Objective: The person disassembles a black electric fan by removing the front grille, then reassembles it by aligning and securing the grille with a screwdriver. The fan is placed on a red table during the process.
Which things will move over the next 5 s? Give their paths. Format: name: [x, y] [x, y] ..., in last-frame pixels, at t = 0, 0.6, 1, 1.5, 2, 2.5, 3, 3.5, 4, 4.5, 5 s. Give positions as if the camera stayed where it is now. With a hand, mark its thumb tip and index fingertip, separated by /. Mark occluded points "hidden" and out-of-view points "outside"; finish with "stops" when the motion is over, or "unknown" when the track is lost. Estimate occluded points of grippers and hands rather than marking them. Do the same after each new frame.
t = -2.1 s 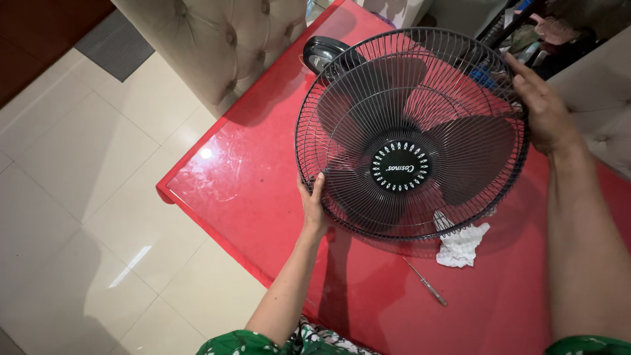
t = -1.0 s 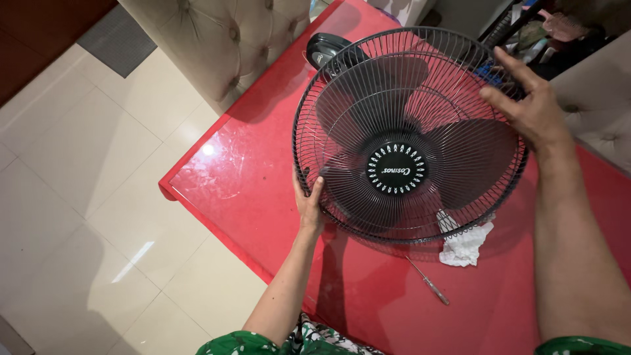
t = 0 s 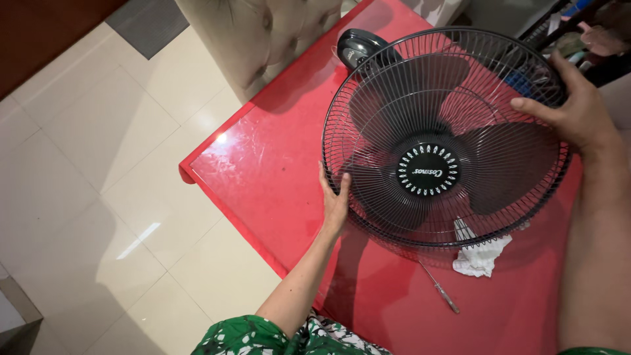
black electric fan: [442, 139] [437, 140] [434, 136] [428, 128] [433, 127] [428, 130] [464, 140] [481, 147] [440, 135] [445, 134] [448, 147]
small clear-handled screwdriver: [441, 290] [441, 290] [441, 290] [441, 290] [441, 290] [441, 290] [441, 290] [441, 290] [456, 284] [480, 291] [480, 291]
left hand: [347, 175]/[319, 163] [316, 174]/[337, 166] [318, 175]/[342, 164] [316, 166]/[314, 161] [317, 158]/[315, 154] [331, 155]/[311, 151] [341, 150]/[309, 134] [547, 234]/[607, 157] [505, 229]/[520, 190] [576, 98]/[577, 49] [549, 42]/[501, 28]
right hand: [513, 107]/[559, 57] [509, 111]/[545, 55] [500, 106]/[538, 53] [541, 121]/[556, 92] [510, 104]/[542, 64] [516, 117]/[557, 70] [543, 181]/[554, 164] [427, 286]/[440, 281] [438, 283]/[444, 278] [421, 260]/[421, 242] [438, 255]/[439, 248]

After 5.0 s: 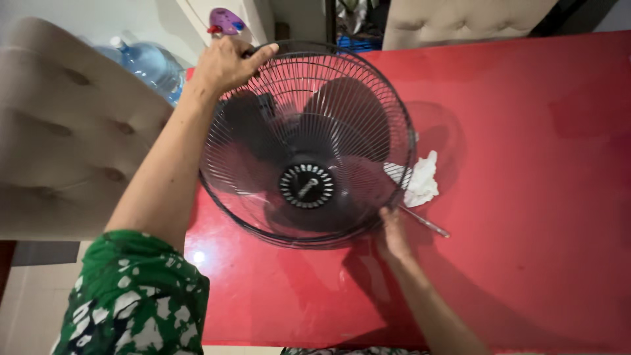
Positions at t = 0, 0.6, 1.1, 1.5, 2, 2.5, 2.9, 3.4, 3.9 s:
black electric fan: [306, 146] [260, 100] [185, 111] [212, 152] [231, 181] [234, 190] [231, 204] [210, 149] [243, 156]
left hand: [273, 49]/[247, 61] [81, 122]/[126, 133] [118, 247]/[148, 210] [161, 254]/[173, 224] [159, 267]/[182, 227] [165, 273]/[190, 232] [167, 294]/[198, 247] [179, 295]/[229, 242] [223, 280]/[255, 234]
right hand: [384, 211]/[385, 203] [387, 41]/[391, 32] [153, 18]/outside [190, 130]/[172, 43] [261, 198]/[214, 110] [278, 201]/[232, 133] [270, 204]/[217, 136] [171, 86]/[112, 23] [161, 121]/[149, 99]

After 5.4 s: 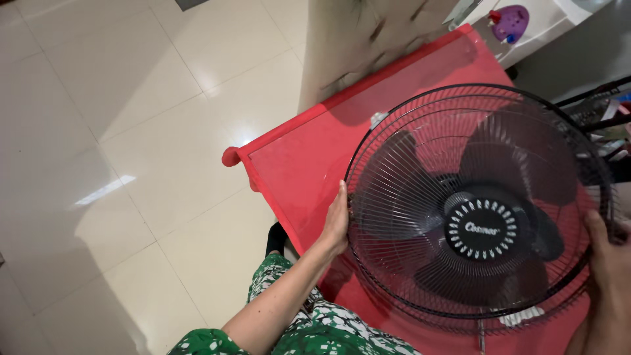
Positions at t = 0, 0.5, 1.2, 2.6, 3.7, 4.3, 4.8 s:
black electric fan: [478, 207] [481, 207] [482, 203] [478, 210] [491, 207] [448, 208] [435, 207]
left hand: [339, 183]/[362, 192] [347, 185]/[354, 182] [366, 196]/[354, 179] [381, 211]/[357, 179] [380, 192]/[371, 161] [322, 162]/[346, 166] [309, 200]/[319, 189]
right hand: [590, 223]/[610, 225] [531, 162]/[536, 157] [525, 149]/[532, 139] [545, 148]/[555, 127] [558, 146]/[559, 139] [538, 147]/[560, 142] [551, 229]/[601, 234]

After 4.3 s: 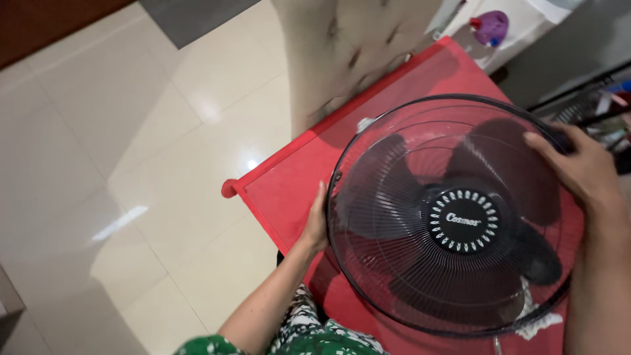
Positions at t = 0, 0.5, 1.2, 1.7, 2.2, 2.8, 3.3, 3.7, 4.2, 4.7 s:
black electric fan: [456, 215] [442, 216] [450, 208] [440, 195] [448, 195] [438, 226] [429, 245] [431, 245] [391, 254] [371, 254]
small clear-handled screwdriver: [497, 344] [497, 344] [497, 344] [470, 298] [455, 322] [306, 255] [308, 255] [318, 250] [329, 254] [334, 255]
left hand: [327, 187]/[350, 186] [320, 224]/[328, 211] [326, 199]/[301, 174] [324, 166]/[327, 165] [325, 165]/[328, 164] [331, 206]/[332, 207] [328, 222]/[324, 228] [343, 232]/[334, 232] [341, 243]/[336, 239] [342, 243]/[331, 237]
right hand: [533, 145]/[554, 135] [558, 226]/[608, 224] [564, 242]/[595, 236] [473, 299]/[486, 303] [456, 324]/[455, 321] [301, 265]/[296, 259] [300, 267]/[295, 258] [314, 264]/[306, 254] [320, 264]/[314, 255] [322, 263]/[327, 259]

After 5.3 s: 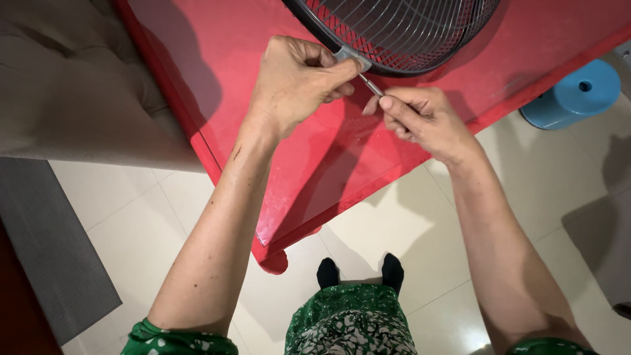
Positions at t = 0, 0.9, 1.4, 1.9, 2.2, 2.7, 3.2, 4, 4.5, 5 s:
black electric fan: [394, 16] [385, 18] [382, 24] [383, 26] [384, 27] [379, 28] [378, 30] [365, 28] outside outside
small clear-handled screwdriver: [377, 91] [371, 102] [382, 90] [386, 100] [393, 98] [382, 100] [368, 115] [352, 108] [376, 121] [375, 131]
left hand: [358, 60]/[341, 87] [349, 60]/[336, 84] [344, 62]/[334, 84] [340, 60]/[328, 85] [343, 58]/[334, 83] [332, 65]/[325, 84] [325, 63]/[322, 82] [306, 77]/[305, 92] [305, 80]/[299, 88] [300, 84]/[298, 91]
right hand: [384, 100]/[369, 113] [374, 118]/[367, 119] [385, 103]/[397, 87] [380, 111]/[389, 109] [390, 102]/[405, 105] [374, 110]/[380, 105] [371, 113]/[352, 133] [356, 121]/[357, 118] [373, 126]/[384, 123] [376, 131]/[391, 123]

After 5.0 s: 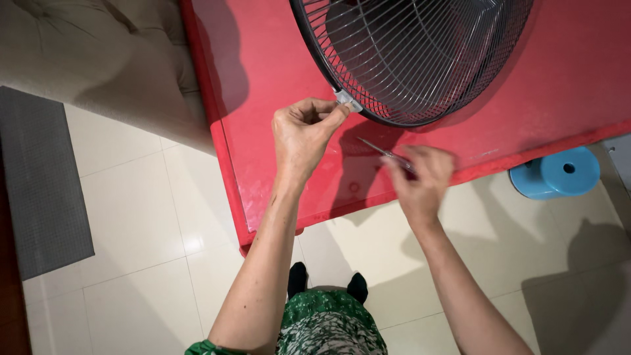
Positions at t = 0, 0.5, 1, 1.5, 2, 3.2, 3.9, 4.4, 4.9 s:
black electric fan: [412, 35] [411, 23] [422, 4] [408, 1] [392, 7] outside outside outside outside
left hand: [344, 105]/[339, 110] outside outside [298, 17]/outside [281, 16]/outside outside outside outside outside
right hand: [397, 158]/[412, 153] [531, 63]/[506, 70] [524, 21]/[487, 25] [521, 29]/[496, 30] [500, 38]/[473, 34] outside outside/[509, 25] outside/[505, 10] outside/[507, 16]

